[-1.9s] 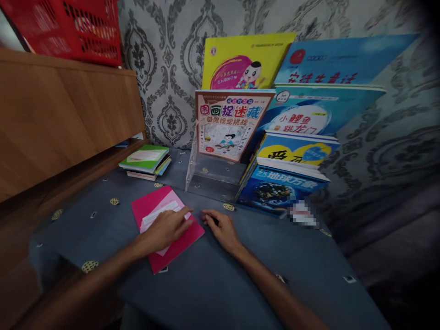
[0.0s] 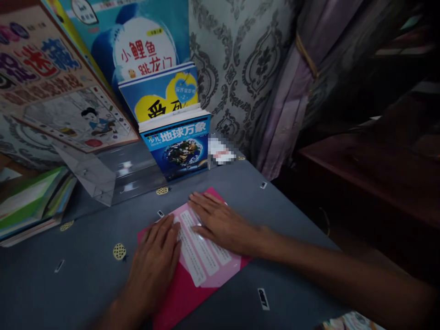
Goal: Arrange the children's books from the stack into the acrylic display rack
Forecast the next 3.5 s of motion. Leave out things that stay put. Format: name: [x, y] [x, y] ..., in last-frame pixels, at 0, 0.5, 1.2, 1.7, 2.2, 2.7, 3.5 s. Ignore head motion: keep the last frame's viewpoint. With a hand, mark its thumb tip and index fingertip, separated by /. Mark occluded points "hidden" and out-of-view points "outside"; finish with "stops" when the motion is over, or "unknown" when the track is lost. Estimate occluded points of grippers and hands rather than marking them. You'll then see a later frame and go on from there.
pink children's book with fox and tiger cover: [195, 251] [196, 255] [196, 265] [212, 324] outside [220, 296] [193, 226]
left hand: [175, 241]/[180, 226] [150, 246]/[153, 231] [148, 257]/[152, 237] [153, 318]/[164, 279] outside/[165, 307] [135, 307]/[152, 282] [146, 238]/[148, 233]
right hand: [191, 229]/[183, 206] [193, 220]/[188, 201] [197, 232]/[191, 210] [226, 277]/[208, 244] outside/[244, 328] [274, 291]/[252, 269] [222, 205]/[219, 188]

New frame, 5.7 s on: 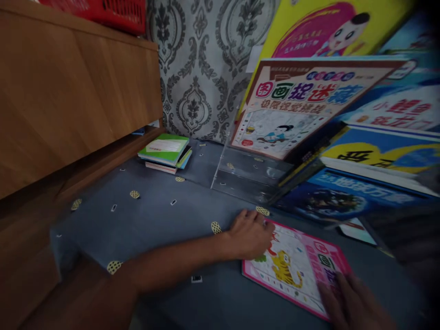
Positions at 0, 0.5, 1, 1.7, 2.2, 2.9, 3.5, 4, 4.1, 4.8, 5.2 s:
pink children's book with fox and tiger cover: [297, 266] [313, 303] [301, 281] [303, 285] [305, 287] [306, 289] [303, 287] [302, 290] [302, 290] [311, 293] [329, 298]
left hand: [269, 238]/[266, 230] [272, 258]/[269, 268] [267, 234]/[266, 240] [267, 239]/[265, 233] [269, 240]/[265, 234] [268, 240]/[265, 234] [268, 241]/[271, 233] [272, 236]/[274, 222] [269, 231]/[268, 217] [287, 245]/[291, 240] [297, 245]/[298, 239]

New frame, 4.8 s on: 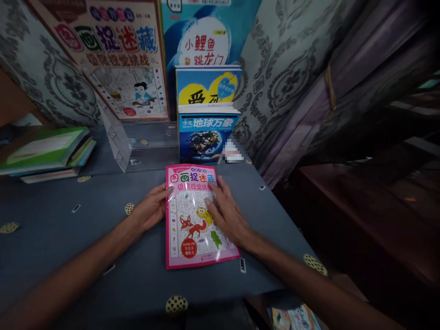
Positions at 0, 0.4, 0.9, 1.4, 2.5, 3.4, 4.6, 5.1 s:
pink children's book with fox and tiger cover: [197, 214] [198, 211] [198, 212] [197, 213] [190, 211] [178, 227] [161, 230] [168, 226]
left hand: [177, 189]/[181, 184] [175, 187]/[180, 181] [169, 195]/[181, 188] [167, 198]/[178, 191] [165, 181]/[175, 181] [176, 188]/[171, 176] [200, 215]/[197, 205] [203, 210]/[200, 205]
right hand: [206, 202]/[207, 181] [214, 190]/[207, 188] [218, 186]/[210, 184] [219, 185]/[210, 184] [218, 188]/[208, 194] [210, 209]/[199, 208] [220, 187]/[212, 181] [222, 188]/[212, 181]

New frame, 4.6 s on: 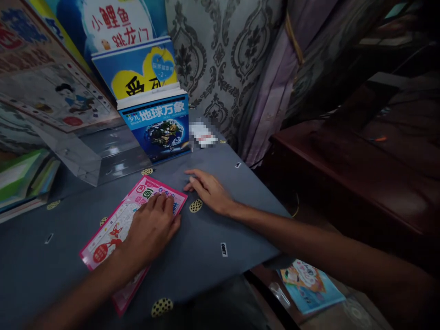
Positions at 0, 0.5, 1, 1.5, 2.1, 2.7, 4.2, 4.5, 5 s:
pink children's book with fox and tiger cover: [135, 238] [138, 234] [137, 235] [133, 240] [139, 223] [140, 219] [140, 222] stops
left hand: [175, 212]/[172, 202] [175, 206]/[174, 201] [176, 208]/[173, 202] [173, 209]/[171, 199] [158, 201]/[154, 187] [176, 247]/[171, 210] [178, 255]/[173, 241] [173, 253]/[176, 240] [170, 260]/[176, 241]
right hand: [189, 178]/[182, 173] [189, 178]/[181, 174] [190, 181]/[180, 181] [180, 204]/[177, 200] [160, 184]/[154, 174] [160, 188]/[155, 180] [188, 239]/[163, 228] [189, 236]/[166, 225] [187, 250]/[166, 248]

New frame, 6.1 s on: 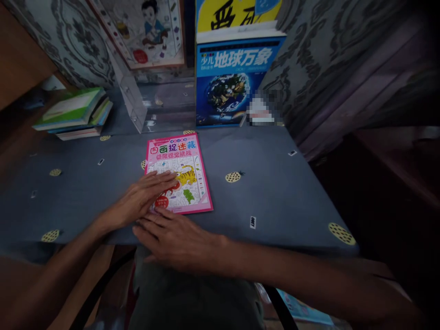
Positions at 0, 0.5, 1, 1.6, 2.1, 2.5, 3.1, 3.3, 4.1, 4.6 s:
pink children's book with fox and tiger cover: [177, 173] [175, 174] [173, 175] [174, 177] [176, 176] [162, 165] [155, 127] [157, 132] [162, 128] [161, 127]
left hand: [162, 193]/[178, 184] [162, 194]/[178, 184] [162, 190]/[172, 176] [156, 163]/[151, 143] [153, 151]/[156, 149] [135, 137]/[141, 138] [129, 115]/[135, 119] [139, 132]/[144, 126] stops
right hand: [142, 264]/[137, 232] [207, 244]/[194, 221] [194, 206]/[185, 195] [177, 165]/[178, 146] [186, 157]/[192, 137] [182, 142]/[180, 147] [184, 136]/[179, 129] [186, 146]/[181, 140] [188, 148]/[185, 143] [186, 149]/[183, 144]

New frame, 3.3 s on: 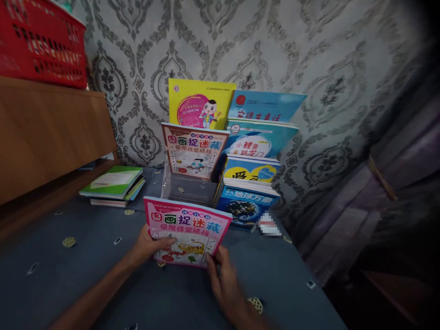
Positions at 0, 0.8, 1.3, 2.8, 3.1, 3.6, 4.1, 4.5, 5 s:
pink children's book with fox and tiger cover: [186, 235] [190, 233] [190, 231] [192, 139] [193, 123] [192, 130] [194, 145] [192, 151] [192, 149]
left hand: [175, 238]/[175, 226] [177, 242]/[177, 228] [175, 242]/[176, 228] [173, 134]/[169, 136] [172, 120]/[168, 124] [173, 127]/[168, 133] [172, 142]/[169, 146] [170, 149]/[168, 147] [169, 138]/[168, 147]
right hand: [208, 255]/[203, 245] [208, 257]/[205, 248] [207, 257]/[204, 249] [213, 159]/[212, 154] [216, 144]/[214, 140] [220, 147]/[214, 139] [225, 150]/[216, 133] [220, 154]/[212, 137] [218, 152]/[211, 135]

